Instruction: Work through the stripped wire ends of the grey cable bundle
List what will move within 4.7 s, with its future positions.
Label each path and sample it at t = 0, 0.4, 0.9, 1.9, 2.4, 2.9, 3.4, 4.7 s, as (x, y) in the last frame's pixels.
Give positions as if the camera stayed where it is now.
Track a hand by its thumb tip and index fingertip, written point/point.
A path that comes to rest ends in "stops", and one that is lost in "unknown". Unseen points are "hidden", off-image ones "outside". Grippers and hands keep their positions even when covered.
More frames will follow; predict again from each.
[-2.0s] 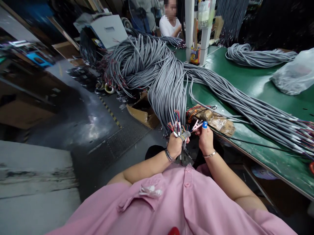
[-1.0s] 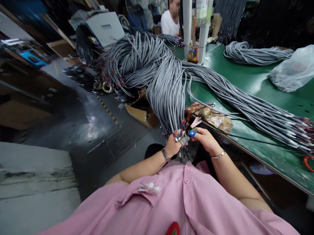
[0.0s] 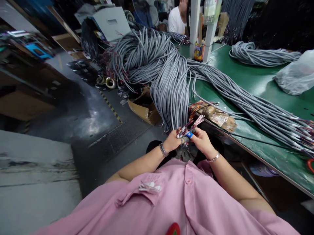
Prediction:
bunch of grey cables with stripped ends: (180, 133) (175, 129) (178, 131) (180, 124) (181, 126) (180, 125) (179, 127) (181, 125)
left hand: (191, 140)/(189, 140) (186, 133)/(185, 135) (190, 136)/(188, 137) (192, 128)/(191, 132) (193, 129)/(191, 135) (191, 128)/(190, 134) (190, 131)/(188, 136) (193, 128)/(191, 134)
right hand: (188, 134)/(189, 135) (187, 131)/(188, 132) (188, 130)/(190, 132) (204, 119)/(197, 123) (207, 118)/(199, 122) stops

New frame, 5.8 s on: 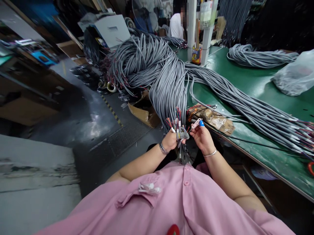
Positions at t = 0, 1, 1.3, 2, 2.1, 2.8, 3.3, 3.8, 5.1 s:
bunch of grey cables with stripped ends: (177, 127) (181, 127) (180, 129) (180, 128) (181, 128) (179, 132) (175, 133) (162, 127) (165, 132)
left hand: (187, 134)/(186, 136) (192, 134)/(189, 137) (191, 136)/(188, 139) (192, 132)/(188, 140) (193, 132)/(188, 140) (191, 135)/(186, 141) (186, 138)/(184, 139) (173, 132)/(177, 131) (174, 142)/(176, 132)
right hand: (201, 122)/(196, 124) (203, 121)/(197, 124) (203, 121)/(197, 124) (200, 123)/(198, 124) (200, 123)/(198, 124) (203, 124)/(198, 126) (197, 133)/(194, 132) (186, 144)/(185, 142) (180, 142)/(176, 139)

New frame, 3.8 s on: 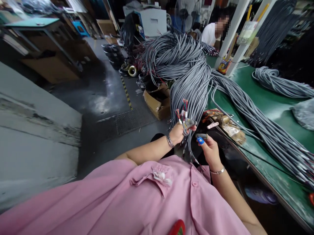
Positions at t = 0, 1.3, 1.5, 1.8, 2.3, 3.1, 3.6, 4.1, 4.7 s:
bunch of grey cables with stripped ends: (184, 119) (184, 124) (184, 127) (187, 129) (186, 124) (184, 116) (185, 116) (197, 134) (198, 135)
left hand: (194, 125)/(195, 126) (194, 134)/(196, 126) (194, 137)/(194, 125) (195, 139)/(191, 132) unknown
right hand: (201, 140)/(200, 138) (194, 137)/(192, 133) (193, 138)/(191, 134) (193, 139)/(192, 134) (204, 139)/(202, 134) (189, 137)/(190, 139) (193, 136)/(191, 135) (191, 137)/(190, 135) (204, 140)/(203, 138)

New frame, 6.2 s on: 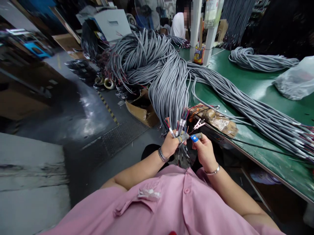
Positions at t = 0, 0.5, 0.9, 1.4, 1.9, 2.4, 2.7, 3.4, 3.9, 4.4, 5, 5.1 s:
bunch of grey cables with stripped ends: (179, 130) (179, 127) (185, 123) (188, 123) (187, 124) (182, 126) (182, 126) (181, 125) (184, 125) (179, 127) stops
left hand: (188, 135)/(186, 142) (187, 138)/(183, 140) (192, 135)/(188, 134) (193, 135)/(192, 135) (193, 135)/(192, 135) (193, 136)/(189, 139) (193, 136)/(189, 138) (190, 135)/(188, 136) (194, 134)/(190, 136) stops
right hand: (193, 137)/(193, 139) (208, 128)/(197, 131) (205, 122)/(197, 126) (205, 121)/(198, 126) (208, 121)/(199, 126) (205, 123)/(199, 124) (203, 123)/(199, 127) (205, 121)/(200, 123) stops

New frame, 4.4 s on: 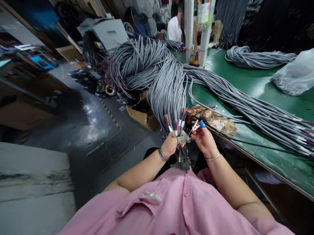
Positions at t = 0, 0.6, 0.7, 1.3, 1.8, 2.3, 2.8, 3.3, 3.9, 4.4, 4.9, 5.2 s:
bunch of grey cables with stripped ends: (177, 130) (177, 128) (178, 129) (175, 132) (177, 131) (178, 131) (175, 131) (178, 132) (179, 139) (178, 136) (177, 137) (175, 133)
right hand: (202, 124)/(197, 127) (202, 122)/(196, 126) (202, 121)/(197, 125) (203, 122)/(197, 125) (204, 124)/(197, 127) (205, 122)/(197, 126) (202, 124)/(196, 126) (202, 123)/(197, 126) (191, 137)/(190, 137) (197, 140)/(196, 134) (188, 136)/(188, 137) (189, 136)/(189, 137)

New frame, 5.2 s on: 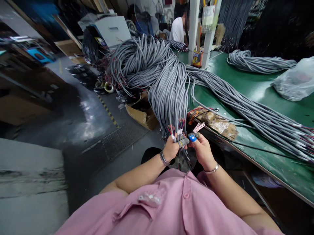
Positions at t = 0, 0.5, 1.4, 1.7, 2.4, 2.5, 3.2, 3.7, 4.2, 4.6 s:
bunch of grey cables with stripped ends: (177, 134) (179, 130) (183, 128) (180, 129) (179, 128) (180, 128) (178, 129) (177, 127) (179, 130) (179, 137)
left hand: (188, 140)/(186, 145) (192, 138)/(189, 142) (194, 137)/(190, 140) (193, 139)/(189, 141) (193, 135)/(189, 141) (193, 135)/(188, 142) (191, 135)/(189, 142) (190, 133)/(187, 142) (190, 136)/(188, 144) (191, 142)/(187, 148)
right hand: (191, 137)/(191, 139) (203, 126)/(197, 130) (203, 125)/(199, 128) (208, 123)/(198, 128) (205, 123)/(199, 127) (205, 123)/(199, 126) (205, 126)/(198, 128) (203, 123)/(198, 128) (207, 125)/(198, 127) (196, 138)/(194, 139)

